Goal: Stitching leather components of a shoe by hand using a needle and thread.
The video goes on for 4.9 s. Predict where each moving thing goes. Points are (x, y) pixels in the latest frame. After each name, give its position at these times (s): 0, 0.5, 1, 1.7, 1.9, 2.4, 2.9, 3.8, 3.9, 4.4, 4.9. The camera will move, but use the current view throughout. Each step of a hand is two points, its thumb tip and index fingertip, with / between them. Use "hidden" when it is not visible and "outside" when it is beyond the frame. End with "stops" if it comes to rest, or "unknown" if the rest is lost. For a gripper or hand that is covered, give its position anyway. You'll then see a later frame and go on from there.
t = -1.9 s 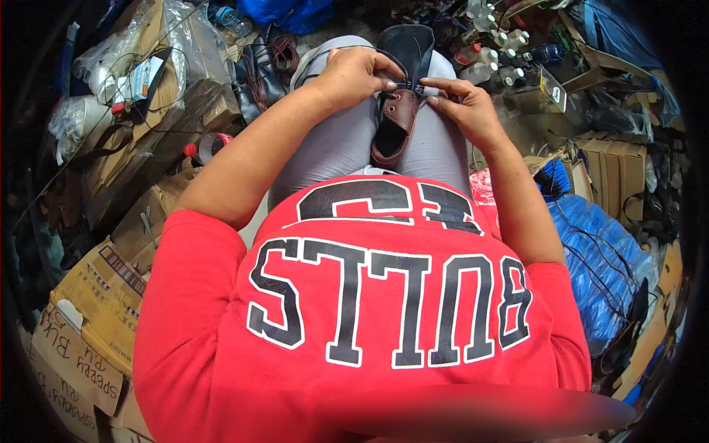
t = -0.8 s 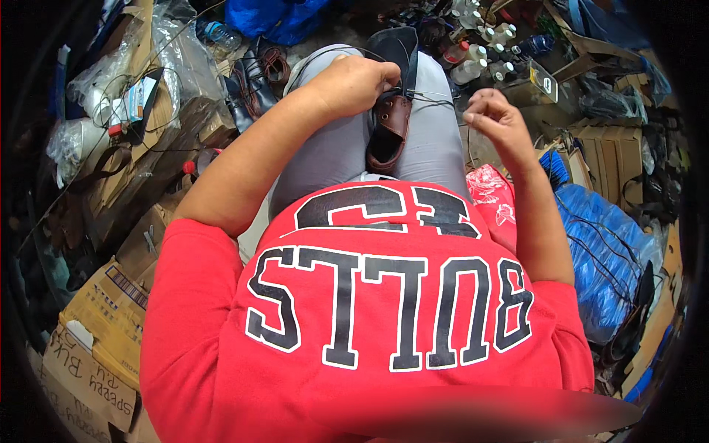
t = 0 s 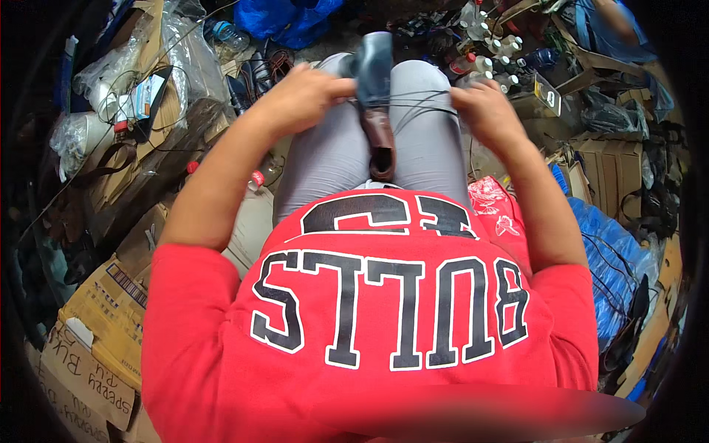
black and brown leather shoe upper: (377, 106) (392, 110) (392, 110) (392, 110) (392, 110) (400, 109) (399, 113) (400, 114) (399, 112) stops
black stitching thread: (419, 104) (475, 130) (432, 99) (407, 101) (398, 97) (440, 115) (440, 116) (364, 92) (363, 91) (418, 101) (410, 103)
steel sewing needle: hidden hidden hidden hidden hidden (442, 96) (424, 103) hidden hidden hidden hidden
left hand: (337, 99)/(345, 96) (398, 69)/(405, 95) unknown
right hand: (463, 106)/(456, 102) (552, 48)/(530, 56) (624, 207)/(628, 203) (504, 121)/(504, 127) (551, 143)/(548, 147) (460, 106)/(456, 98) (443, 102)/(435, 97) (434, 110)/(426, 107) (427, 105)/(422, 101) (453, 89)/(459, 94) (497, 87)/(494, 116)

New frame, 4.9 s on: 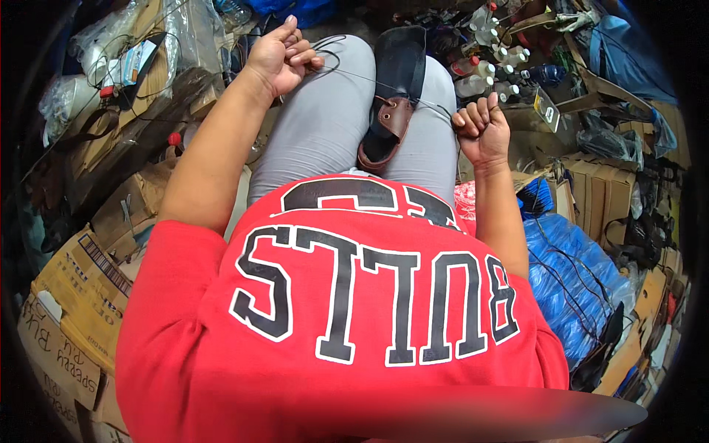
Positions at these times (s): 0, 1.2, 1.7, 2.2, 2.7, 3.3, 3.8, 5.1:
black and brown leather shoe upper: (394, 101) (431, 86) (412, 96) (425, 87) (407, 93) (407, 97) (407, 89) (405, 90)
black stitching thread: (404, 95) (434, 133) (434, 133) (434, 133) (439, 122) (436, 118) (438, 118) (428, 111)
steel sewing needle: hidden hidden hidden hidden hidden (433, 119) (430, 104) (423, 103)
left hand: (297, 11)/(282, 40) (388, 101)/(407, 93) (375, 138)/(391, 122) (405, 134)/(401, 126) (415, 84)/(419, 65) (437, 100)/(440, 76) (419, 87)/(426, 84) (410, 96)/(429, 90)
right hand: (498, 93)/(490, 122) (453, 93)/(464, 109) (430, 87)/(440, 104) (434, 88)/(446, 98) (436, 102)/(440, 94) (454, 129)/(451, 126) (451, 122)/(442, 109) (434, 118)/(427, 104)

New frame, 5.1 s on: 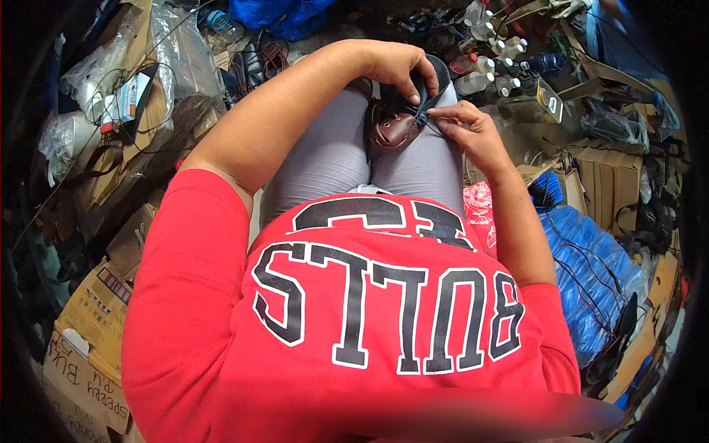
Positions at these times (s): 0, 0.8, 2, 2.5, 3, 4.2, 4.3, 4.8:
black stitching thread: (431, 123) (348, 105) (437, 131) (436, 130) (427, 122) (437, 129) stops
steel sewing needle: hidden hidden (410, 107) (412, 109) (407, 107) (442, 119) stops
left hand: (411, 107)/(430, 99) (233, 21)/(230, 20) (386, 102)/(403, 98) (387, 102)/(404, 99) (392, 108)/(404, 99) (398, 103)/(399, 97) (399, 102)/(401, 97) (402, 107)/(404, 102)
right hand: (437, 128)/(429, 114) (419, 98)/(436, 80) (444, 126)/(431, 114) (453, 131)/(429, 114) (437, 132)/(429, 112) (451, 137)/(454, 138) (453, 142)/(456, 144) (447, 142)/(450, 137)

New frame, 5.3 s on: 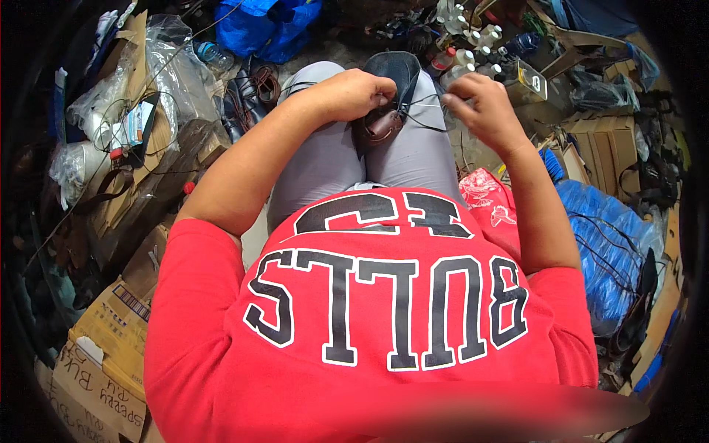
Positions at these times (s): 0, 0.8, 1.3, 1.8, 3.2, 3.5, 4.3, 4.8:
black stitching thread: (422, 112) (385, 91) (408, 107) (399, 101) (428, 118) (415, 114) (402, 115) (425, 102)
left hand: (385, 103)/(387, 98) (252, 18)/(260, 23) (181, 72)/(182, 62) (254, 78)/(269, 48) (400, 104)/(401, 88) (395, 104)/(402, 97) (388, 93)/(392, 73) (333, 74)/(336, 67)
right hand: (451, 101)/(453, 96) (535, 68)/(523, 65) (529, 142)/(525, 136) (518, 128)/(516, 107) (426, 111)/(420, 103) (420, 117)/(415, 108) (412, 109)/(409, 106) (476, 96)/(479, 96)

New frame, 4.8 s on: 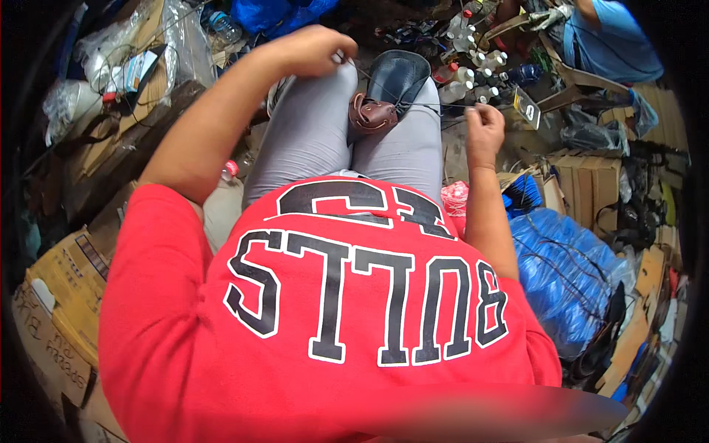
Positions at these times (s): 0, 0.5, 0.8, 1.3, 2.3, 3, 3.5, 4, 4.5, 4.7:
black stitching thread: (421, 104) (416, 114) (423, 118) (427, 130) (406, 115) stops
steel sewing needle: hidden (429, 126) hidden hidden (409, 106) stops
left hand: (338, 60)/(343, 54) outside/(303, 9) (265, 27)/(264, 32) (411, 89)/(416, 59) (394, 86)/(412, 83) (402, 91)/(416, 83) (395, 97)/(417, 86) (358, 82)/(373, 79) (369, 91)/(385, 88) (367, 92)/(383, 89)
right hand: (471, 109)/(473, 110) (453, 142)/(456, 148) (477, 168)/(472, 159) (430, 112)/(435, 112) (426, 115)/(420, 107) (418, 114)/(416, 104) (421, 115)/(411, 105) (415, 121)/(409, 108) (430, 116)/(412, 102) (430, 114)/(410, 103)

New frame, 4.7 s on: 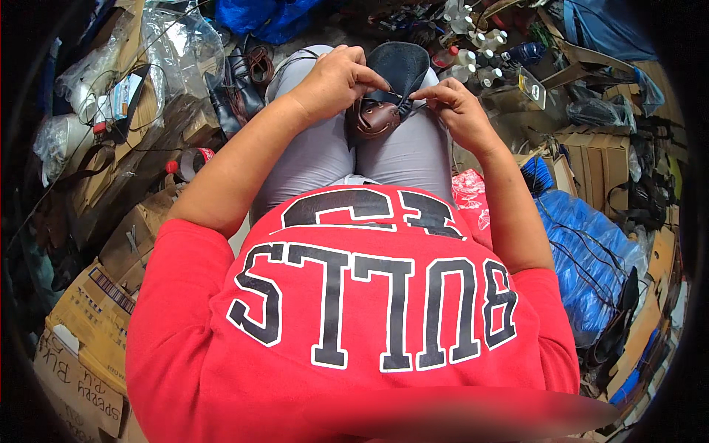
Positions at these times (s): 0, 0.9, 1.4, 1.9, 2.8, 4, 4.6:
left hand: (367, 89)/(384, 86) (367, 95)/(386, 92) (383, 100)/(391, 91) stops
right hand: (436, 107)/(414, 97) (425, 113)/(414, 98) (418, 110)/(412, 94) (425, 103)/(430, 104) (438, 99)/(439, 92) (592, 192)/(594, 188) (436, 127)/(442, 125)

